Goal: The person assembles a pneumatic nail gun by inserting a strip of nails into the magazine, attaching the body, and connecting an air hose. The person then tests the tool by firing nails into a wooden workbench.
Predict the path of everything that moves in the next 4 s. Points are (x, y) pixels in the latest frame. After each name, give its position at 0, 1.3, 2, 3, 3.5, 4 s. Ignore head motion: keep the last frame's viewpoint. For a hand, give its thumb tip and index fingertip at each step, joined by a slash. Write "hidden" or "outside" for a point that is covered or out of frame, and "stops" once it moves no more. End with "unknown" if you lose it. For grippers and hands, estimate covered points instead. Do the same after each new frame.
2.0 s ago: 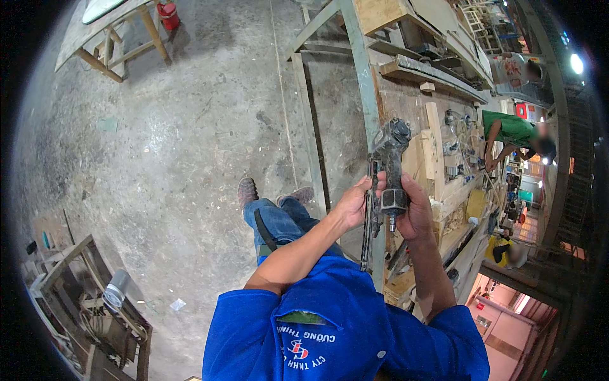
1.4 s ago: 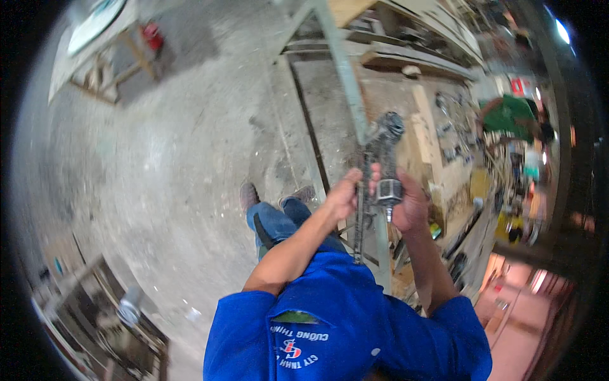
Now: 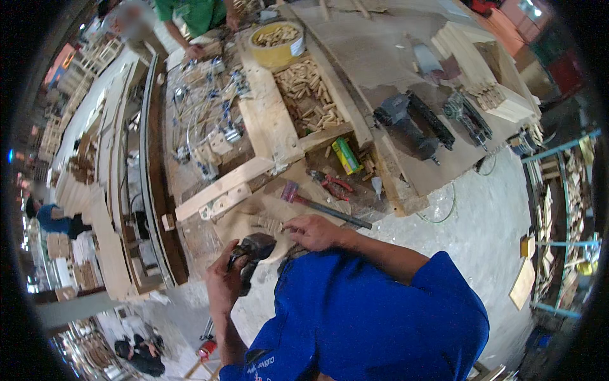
grey pneumatic nail gun with long open magazine: (251, 255) (238, 263) (241, 263) (242, 262) (234, 269) (219, 253)
left hand: (243, 258)/(235, 242) (233, 256)/(227, 247) (239, 258)/(228, 249) (240, 259)/(230, 249) (219, 259)/(214, 256) (206, 239)/(203, 237)
right hand: (292, 235)/(286, 226) (297, 215)/(295, 208) (404, 222)/(236, 280) (311, 210)/(312, 198) (242, 201)/(238, 189) (226, 150)/(228, 142)

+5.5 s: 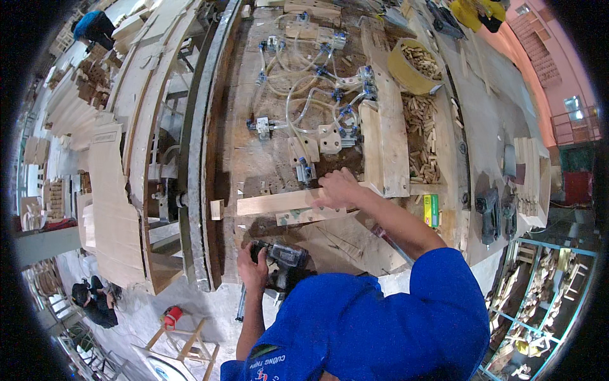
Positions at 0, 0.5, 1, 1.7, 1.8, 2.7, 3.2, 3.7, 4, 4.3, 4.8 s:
grey pneumatic nail gun with long open magazine: (279, 262) (280, 260) (281, 261) (276, 260) (276, 257) (280, 263) (285, 251) (292, 279) (294, 291) (275, 322) (250, 343)
L-shaped wooden frame piece: (357, 192) (357, 192) (362, 190) (430, 161) (467, 147) (487, 132) (499, 104) (492, 102) (492, 102) (492, 102) hidden
left hand: (264, 249)/(251, 242) (263, 248)/(251, 241) (263, 248)/(250, 242) (260, 244)/(248, 238) (260, 244)/(248, 238) (271, 240)/(264, 236) (279, 236)/(275, 232) (277, 271)/(269, 268) (293, 291)/(283, 291) (284, 325)/(270, 325) (252, 339)/(242, 338)
right hand: (316, 206)/(326, 188) (259, 136)/(263, 121) (314, 198)/(324, 186) (377, 171)/(383, 151) (407, 155)/(411, 132) (482, 140)/(480, 133) (488, 98)/(489, 93) (477, 175)/(472, 156) (383, 271)/(371, 252) (306, 321)/(288, 300) (258, 344)/(246, 334)

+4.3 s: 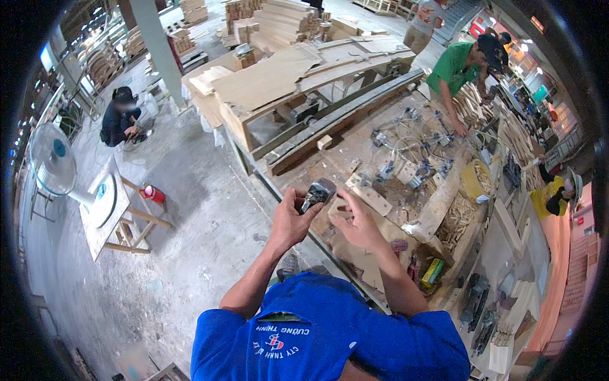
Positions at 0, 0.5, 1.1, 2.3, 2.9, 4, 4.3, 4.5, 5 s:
grey pneumatic nail gun with long open magazine: (316, 197) (264, 204) (246, 209) (271, 301) (227, 356) outside outside outside outside
left hand: (319, 204)/(307, 198) (272, 201)/(261, 196) (257, 209)/(246, 207) (264, 285)/(259, 281) (206, 355)/(212, 355) outside outside outside outside
right hand: (334, 217)/(341, 193) (274, 205)/(277, 191) (254, 209)/(256, 199) (276, 286)/(268, 282) (213, 350)/(214, 345) outside outside outside outside

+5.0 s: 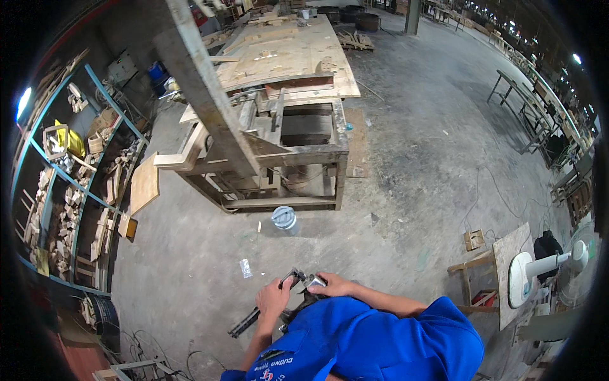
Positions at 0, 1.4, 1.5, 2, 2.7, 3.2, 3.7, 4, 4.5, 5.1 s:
grey pneumatic nail gun with long open magazine: (297, 291) (359, 89) (361, 89) (373, 92) (389, 68) (385, 58) stops
left hand: (291, 279)/(282, 286) (352, 82)/(347, 88) (352, 81)/(347, 89) (361, 88)/(367, 97) (384, 68)/(393, 74) (381, 56)/(388, 62) stops
right hand: (308, 290)/(312, 278) (371, 76)/(372, 76) (361, 66)/(363, 67) (315, 56)/(313, 56) (322, 59)/(318, 60) (369, 53)/(369, 55) (371, 51)/(370, 52) (370, 52)/(370, 52) (372, 52)/(371, 52) (371, 57)/(369, 58)

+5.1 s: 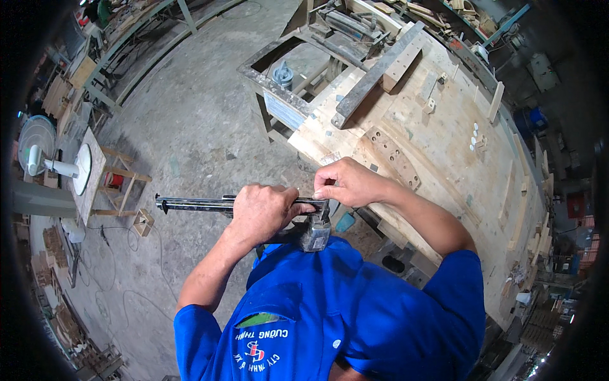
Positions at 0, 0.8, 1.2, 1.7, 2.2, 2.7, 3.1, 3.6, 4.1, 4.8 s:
grey pneumatic nail gun with long open magazine: (298, 225) (299, 220) (301, 220) (292, 216) (301, 225) (302, 229) (300, 232) (265, 215) (218, 217) (140, 153)
left hand: (307, 210)/(283, 205) (304, 213)/(278, 211) (309, 208)/(285, 201) (308, 189)/(289, 189) (317, 203)/(296, 208) (311, 213)/(297, 221) (310, 215)/(293, 224) (271, 201)/(257, 205) (210, 198)/(210, 200) (139, 132)/(146, 125)
right hand: (319, 196)/(324, 193) (318, 194)/(323, 192) (314, 194)/(325, 192) (311, 176)/(318, 179) (319, 194)/(326, 196) (315, 206)/(312, 209) (309, 208)/(305, 213) (278, 191)/(277, 195) (227, 185)/(229, 190) (152, 127)/(155, 128)

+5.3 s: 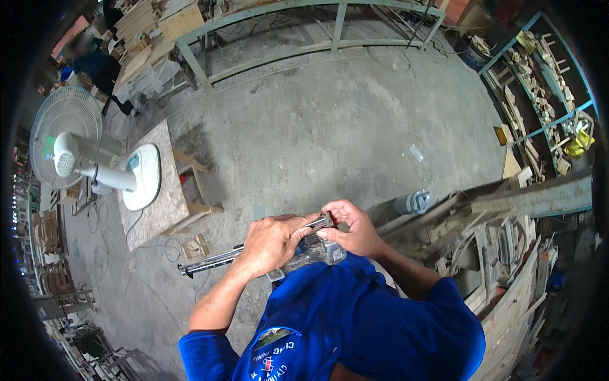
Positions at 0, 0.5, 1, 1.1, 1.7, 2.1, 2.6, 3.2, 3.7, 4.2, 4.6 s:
grey pneumatic nail gun with long open magazine: (304, 248) (266, 74) (278, 2) outside outside stops
left hand: (310, 231)/(315, 216) (269, 58)/(272, 56) outside outside outside stops
right hand: (320, 232)/(322, 212) (275, 77)/(281, 73) (281, 6)/(284, 3) outside outside outside outside outside stops

